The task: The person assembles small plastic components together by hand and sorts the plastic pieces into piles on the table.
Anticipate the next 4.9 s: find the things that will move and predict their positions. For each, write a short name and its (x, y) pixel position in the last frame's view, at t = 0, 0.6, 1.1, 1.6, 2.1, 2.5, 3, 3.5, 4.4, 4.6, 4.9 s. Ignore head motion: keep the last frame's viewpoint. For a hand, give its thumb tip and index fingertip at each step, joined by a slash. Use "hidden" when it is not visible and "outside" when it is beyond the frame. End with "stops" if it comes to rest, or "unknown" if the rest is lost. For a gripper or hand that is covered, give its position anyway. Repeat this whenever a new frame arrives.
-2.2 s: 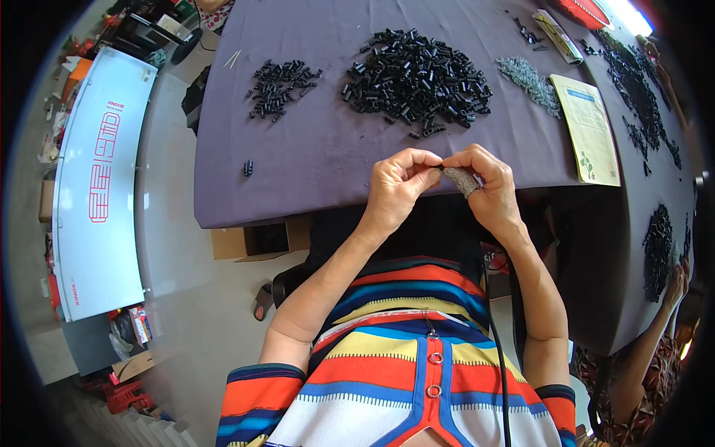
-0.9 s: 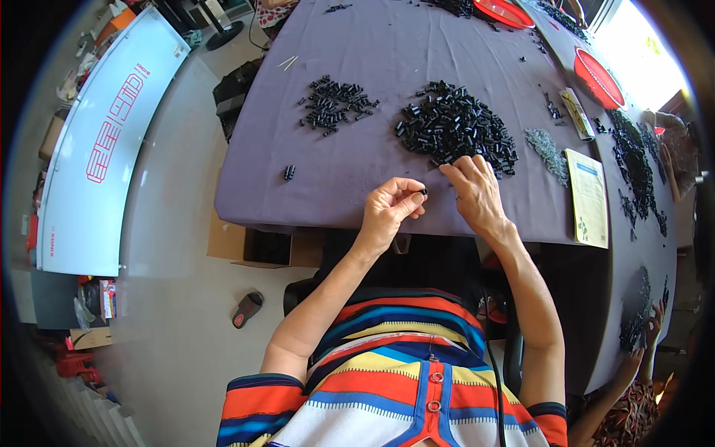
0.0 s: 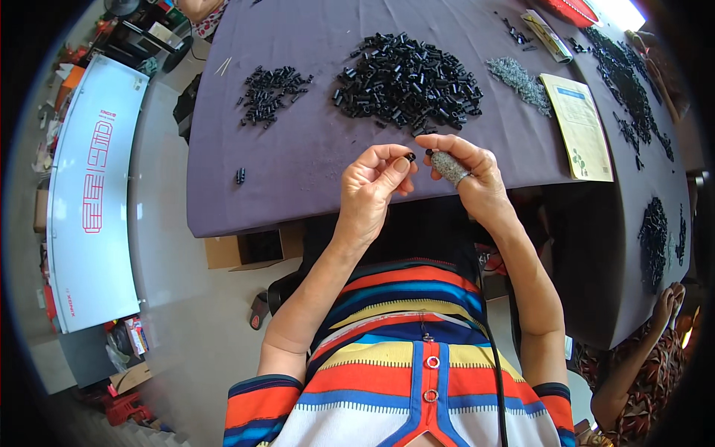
black plastic cap piece: (410, 156) (413, 161) (411, 157) (408, 154) (421, 150) (425, 143) (423, 158) (418, 166) (435, 153) (429, 154) (441, 155)
black plastic tube piece: (429, 152) (424, 160) (421, 157) (419, 159) (426, 159) (431, 153) (429, 172) (419, 177) (438, 167) (433, 168) (443, 166)
left hand: (403, 160)/(408, 150) (406, 160)/(414, 155) (408, 158)/(419, 147) (404, 159)/(410, 142) (419, 152)/(421, 138) (423, 147)/(427, 130) (416, 157)/(415, 133) (412, 164)/(412, 143) (428, 152)/(431, 131) (421, 152)/(423, 132) (434, 155)/(437, 137)
right hand: (440, 164)/(419, 143) (437, 170)/(429, 156) (441, 174)/(427, 155) (430, 176)/(429, 162) (445, 176)/(435, 160) (443, 168)/(441, 150) (418, 187)/(419, 147) (412, 191)/(420, 163) (423, 191)/(427, 144) (418, 188)/(421, 145) (431, 176)/(428, 147)

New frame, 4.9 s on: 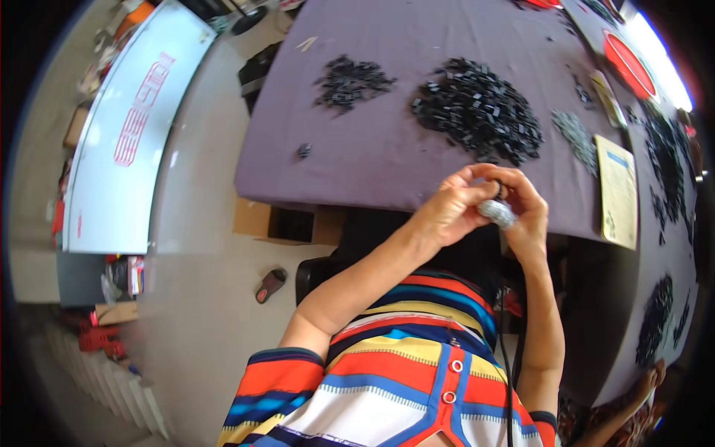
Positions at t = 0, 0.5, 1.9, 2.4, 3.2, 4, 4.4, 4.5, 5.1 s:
black plastic cap piece: (498, 184) (492, 189) (487, 190) stops
black plastic tube piece: (497, 194) (489, 198) (486, 200) stops
left hand: (492, 182)/(497, 168) (478, 184)/(483, 167) (482, 186)/(486, 172) (482, 188)/(485, 172) (476, 188)/(479, 173) stops
right hand: (485, 201)/(490, 175) (473, 207)/(481, 173) (470, 208)/(479, 181) (469, 210)/(479, 183) (467, 209)/(478, 188) (464, 209)/(475, 185) (464, 211)/(473, 184) (466, 210)/(474, 183) (469, 207)/(477, 186)

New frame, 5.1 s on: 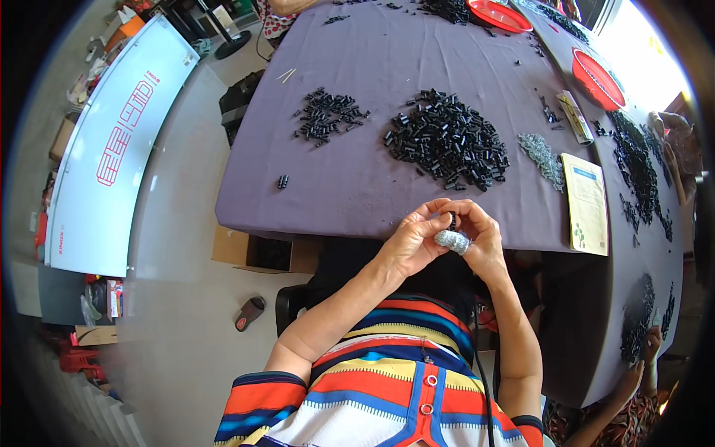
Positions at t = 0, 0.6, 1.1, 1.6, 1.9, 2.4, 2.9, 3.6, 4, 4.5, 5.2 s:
left hand: (444, 214)/(448, 200) (442, 215)/(446, 201) (441, 215)/(445, 202) (443, 214)/(447, 197) (440, 216)/(444, 198) (447, 219)/(450, 206) (296, 171)/(291, 167) (291, 174)/(292, 168) (292, 174)/(292, 168) (294, 174)/(294, 169) (299, 172)/(299, 166)
right hand: (439, 232)/(445, 212) (437, 233)/(444, 214) (439, 233)/(443, 216) (433, 238)/(445, 210) (433, 236)/(442, 208) (443, 234)/(444, 219) (454, 220)/(455, 203) (541, 173)/(543, 162) (540, 180)/(533, 168) (549, 182)/(544, 165) (535, 186)/(529, 169)

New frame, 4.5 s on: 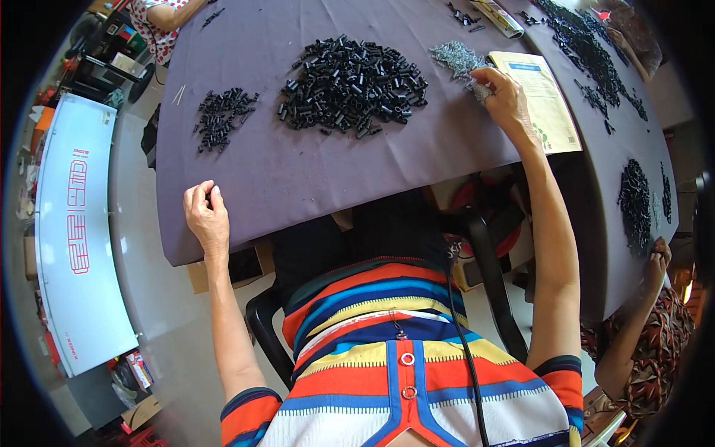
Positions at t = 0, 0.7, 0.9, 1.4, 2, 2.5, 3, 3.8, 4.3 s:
small translucent gray component: hidden hidden hidden (445, 128) (449, 113) (428, 124) hidden hidden hidden
left hand: (213, 189)/(210, 184) (212, 187)/(209, 182) (316, 153)/(318, 146) (439, 130)/(440, 122) (442, 111)/(443, 119) (422, 117)/(428, 128) (346, 173)/(373, 159) (360, 362)/(381, 181) (360, 328)/(389, 161)
right hand: (485, 87)/(472, 71) (469, 96)/(454, 80) (457, 110)/(450, 91) (452, 133)/(451, 113) (473, 119)/(469, 100) (443, 127)/(435, 109) (423, 136)/(420, 126) (419, 134)/(416, 126) (418, 131)/(417, 126)

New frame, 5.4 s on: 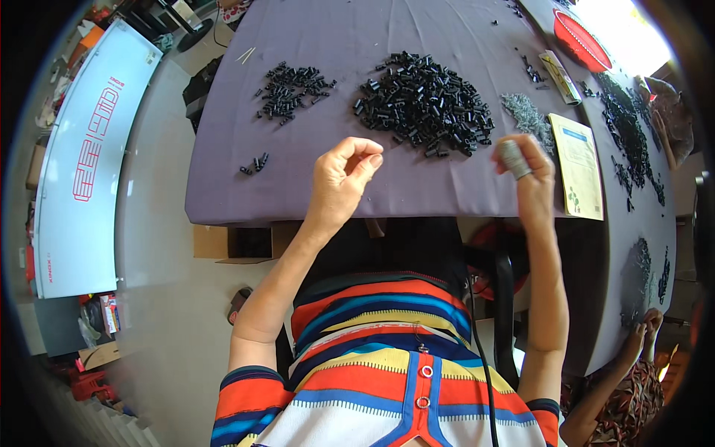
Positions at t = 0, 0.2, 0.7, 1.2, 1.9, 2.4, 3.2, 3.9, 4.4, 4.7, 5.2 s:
black plastic cap piece: hidden hidden hidden (388, 158) (425, 187) (422, 183) (401, 185) (376, 173) (379, 171) (401, 170) (423, 173)
black plastic tube piece: hidden hidden hidden hidden hidden hidden hidden hidden hidden (412, 179) (430, 181)
left hand: (379, 159)/(378, 153) (372, 139)/(372, 136) (359, 110)/(360, 104) (378, 149)/(386, 145) (425, 195)/(425, 169) (416, 184)/(420, 167) (386, 183)/(390, 174) (366, 172)/(368, 163) (369, 171)/(371, 161) (390, 171)/(394, 157) (415, 177)/(416, 161)
right hand: (506, 145)/(502, 144) (461, 175)/(457, 172) (469, 172)/(465, 169) (449, 190)/(447, 180) (449, 203)/(445, 185) (444, 209)/(440, 189) (436, 198)/(432, 185) (411, 143)/(408, 139) (412, 156)/(412, 145) (425, 193)/(420, 179) (437, 190)/(435, 181)

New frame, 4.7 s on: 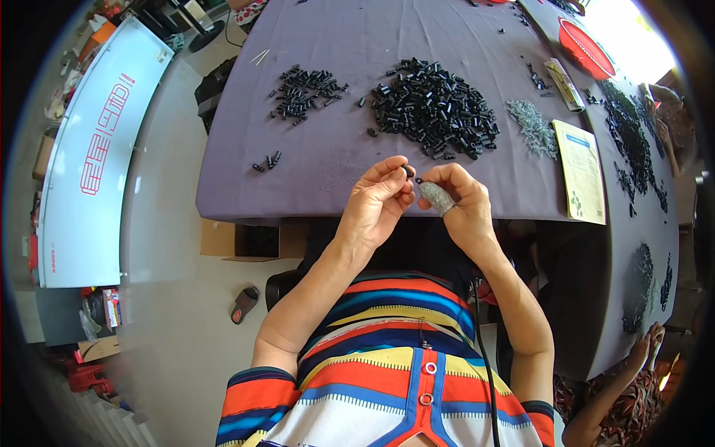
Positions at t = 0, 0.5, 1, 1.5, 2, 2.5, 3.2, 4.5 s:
black plastic cap piece: (408, 171) (430, 174) (432, 177) (436, 178) (434, 178) (437, 194) (442, 201) hidden
black plastic tube piece: (419, 180) (436, 181) (437, 183) (440, 184) (438, 189) (437, 206) (443, 208) hidden
left hand: (398, 171)/(401, 159) (422, 177)/(422, 162) (426, 179)/(428, 164) (431, 182)/(433, 167) (429, 175)/(433, 163) (429, 191)/(431, 171) (432, 200)/(429, 176) (281, 160)/(279, 156)
right hand: (431, 193)/(426, 179) (442, 191)/(441, 182) (447, 193)/(445, 183) (449, 192)/(449, 184) (436, 201)/(453, 189) (429, 216)/(432, 186) (428, 214)/(432, 194) (536, 164)/(533, 154)

